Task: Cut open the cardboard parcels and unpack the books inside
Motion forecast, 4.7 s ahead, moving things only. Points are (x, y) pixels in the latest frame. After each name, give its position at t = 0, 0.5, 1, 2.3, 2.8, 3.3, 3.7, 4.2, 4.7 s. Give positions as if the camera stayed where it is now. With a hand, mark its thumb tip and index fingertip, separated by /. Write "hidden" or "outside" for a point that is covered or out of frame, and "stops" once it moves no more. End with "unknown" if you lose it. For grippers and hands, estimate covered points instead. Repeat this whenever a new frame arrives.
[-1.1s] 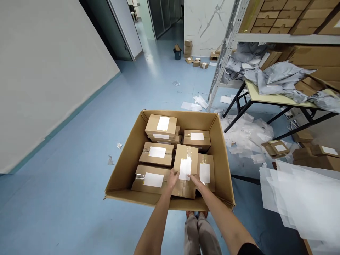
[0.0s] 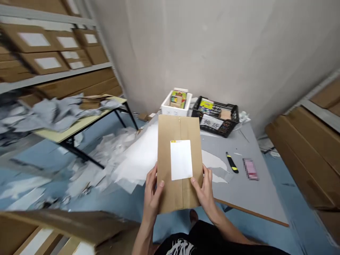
large cardboard parcel: (180, 163) (219, 153) (218, 152) hidden hidden hidden (224, 154) stops
small cardboard parcel: outside outside outside outside outside hidden hidden (148, 165) (184, 152)
left hand: (161, 180)/(157, 164) (220, 149)/(214, 144) (212, 149)/(206, 143) unknown
right hand: (193, 178)/(201, 163) (233, 156)/(239, 154) (233, 149)/(238, 146) outside outside outside outside (172, 159)/(177, 149) (184, 141)/(187, 137)

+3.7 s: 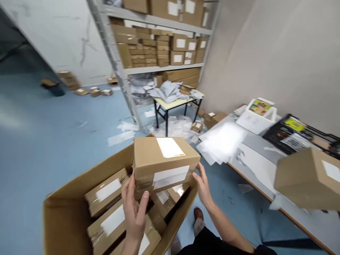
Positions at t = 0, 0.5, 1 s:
small cardboard parcel: (165, 164) (276, 143) (277, 151)
left hand: (146, 191)/(134, 174) (263, 148)/(249, 137) (275, 163)/(257, 157)
right hand: (195, 172)/(196, 159) (285, 150)/(285, 145) (271, 144)/(273, 142)

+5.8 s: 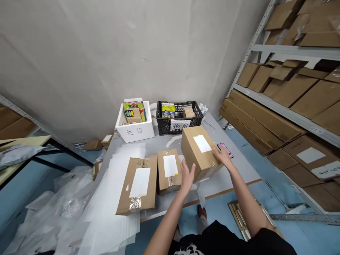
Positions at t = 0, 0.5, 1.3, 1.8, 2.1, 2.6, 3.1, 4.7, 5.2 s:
large cardboard parcel: (201, 152) (206, 148) (204, 138) (208, 144) (199, 142) (211, 136) (198, 153) (213, 155) (213, 162)
left hand: (193, 164)/(185, 158) (200, 147)/(192, 144) (195, 155)/(189, 150) (196, 160)/(190, 155) (188, 155)/(184, 152) (234, 141)/(221, 131) (184, 171)/(180, 170) (202, 165)/(198, 165) (193, 167)/(195, 169)
right hand: (214, 148)/(218, 144) (211, 140)/(209, 139) (228, 138)/(217, 135) (229, 144)/(217, 144) (218, 146)/(208, 146) (238, 139)/(229, 138) (218, 169)/(211, 150) (228, 157)/(217, 160) (227, 153)/(217, 156)

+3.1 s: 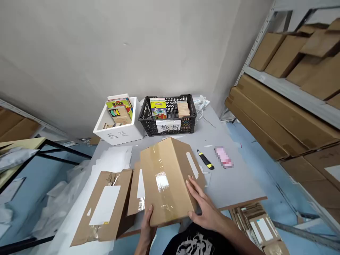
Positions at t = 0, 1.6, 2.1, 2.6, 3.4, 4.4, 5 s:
large cardboard parcel: (170, 181) (192, 181) (188, 195) (192, 175) (200, 171) (221, 161) (211, 159)
black and yellow utility knife: (206, 160) (206, 160) (206, 160) (206, 160) (206, 157) (234, 148) (217, 146)
left hand: (151, 202)/(153, 194) (173, 199)/(176, 189) (164, 198)/(171, 195) (175, 176)/(172, 169) (192, 174)/(179, 166) (212, 163)/(200, 155) (203, 162)/(191, 155)
right hand: (188, 214)/(186, 180) (214, 186)/(201, 183) (214, 179)/(203, 177) (217, 171)/(207, 167) (207, 159)/(207, 156) (236, 151)/(232, 151) (219, 153)/(219, 148)

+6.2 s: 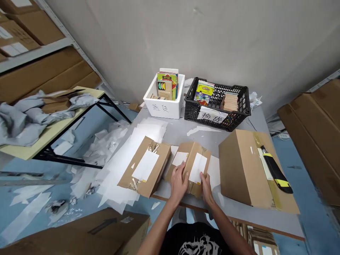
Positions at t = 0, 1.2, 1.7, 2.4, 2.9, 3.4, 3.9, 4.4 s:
small cardboard parcel: (189, 168) (207, 158) (203, 165) (204, 167) (210, 152) (200, 159) (208, 160) (206, 163)
left hand: (187, 172)/(185, 162) (184, 168)/(187, 151) (192, 177)/(193, 158) (184, 178)/(185, 156) (189, 180)/(186, 161) (192, 158)/(190, 148) (200, 158)/(196, 151) (132, 158)/(130, 155)

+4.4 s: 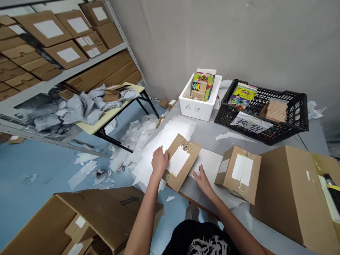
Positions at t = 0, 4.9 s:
medium cardboard parcel with shiny tape: (180, 162) (197, 154)
left hand: (167, 151)/(165, 147) (182, 158)/(186, 149)
right hand: (193, 170)/(198, 162) (212, 152)/(209, 153)

